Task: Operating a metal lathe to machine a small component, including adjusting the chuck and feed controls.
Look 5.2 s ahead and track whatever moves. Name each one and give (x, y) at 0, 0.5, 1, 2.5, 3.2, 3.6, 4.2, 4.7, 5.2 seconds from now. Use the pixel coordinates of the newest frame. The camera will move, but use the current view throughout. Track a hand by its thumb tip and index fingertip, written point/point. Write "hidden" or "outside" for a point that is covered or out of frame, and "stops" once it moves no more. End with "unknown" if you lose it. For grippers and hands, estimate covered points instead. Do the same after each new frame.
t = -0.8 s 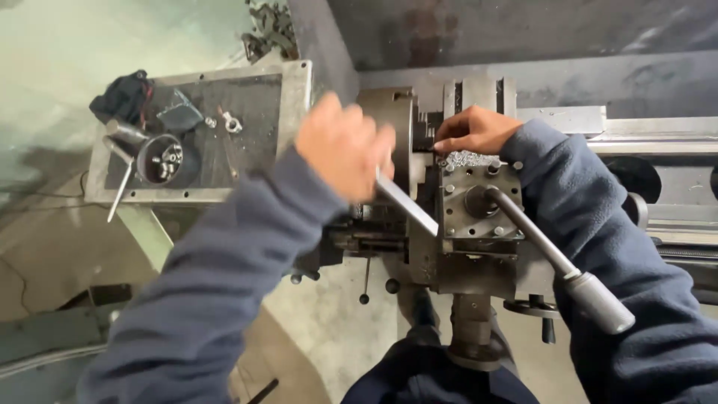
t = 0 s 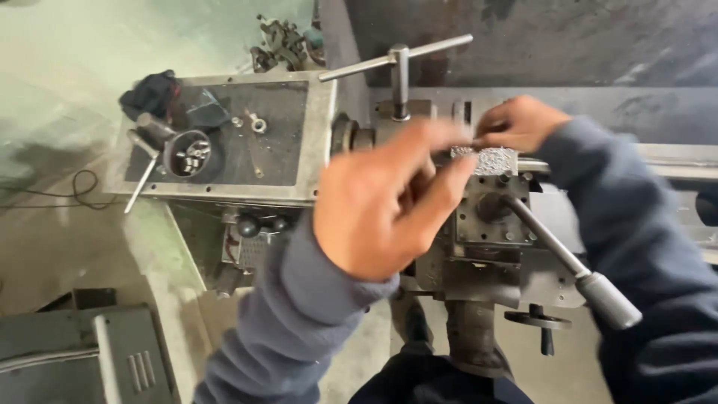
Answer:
T-handle chuck key: (399, 59) (399, 59) (399, 59) (399, 59) (409, 45) (407, 52) (402, 55) (401, 134) (381, 137)
small metal workpiece: (411, 183) (370, 214) (223, 168) hidden hidden hidden hidden hidden hidden
small metal workpiece: (237, 121) (237, 121) (237, 121) (443, 124) (450, 157) (446, 159) (446, 159) (441, 168) (438, 152)
round lathe chuck: (406, 129) (406, 129) (406, 129) (406, 129) (406, 129) (406, 129) (402, 153) (401, 150) (402, 165)
left hand: (478, 169)/(472, 140) (377, 223)/(377, 203) (234, 172)/(225, 162) (427, 154)/(432, 137) (438, 32)/(423, 7) (448, 46)/(413, 41) (409, 59)/(408, 35) (424, 141)/(423, 123) (364, 134)/(369, 109)
right hand: (482, 148)/(472, 136) (389, 228)/(371, 214) (359, 209)/(353, 198) (462, 137)/(450, 125) (455, 165)/(451, 159) (451, 165)/(448, 164) (452, 166)/(448, 164) (451, 172)/(445, 166) (463, 148)/(454, 146)

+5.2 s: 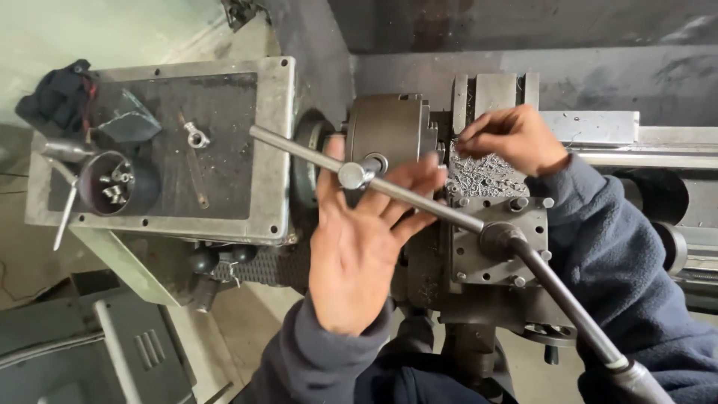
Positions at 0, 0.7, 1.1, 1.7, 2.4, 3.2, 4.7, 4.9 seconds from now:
T-handle chuck key: (356, 175) (370, 177) (356, 40) outside (553, 250) (551, 256) stops
thin spindle lever with ball knob: (367, 289) (367, 289) hidden hidden (366, 259) (364, 273) stops
left hand: (325, 192)/(338, 137) (403, 187)/(395, 172) (382, 19)/(384, 31) (372, 309)/(374, 292) (370, 275)/(364, 275) (459, 350)/(487, 377) (444, 372)/(459, 359) (448, 372)/(475, 353)
right hand: (475, 141)/(463, 138) (569, 121)/(557, 120) (682, 232)/(667, 209) outside (570, 269)/(570, 243) (603, 351)/(646, 340) (495, 347)/(470, 364) (494, 338)/(472, 364)

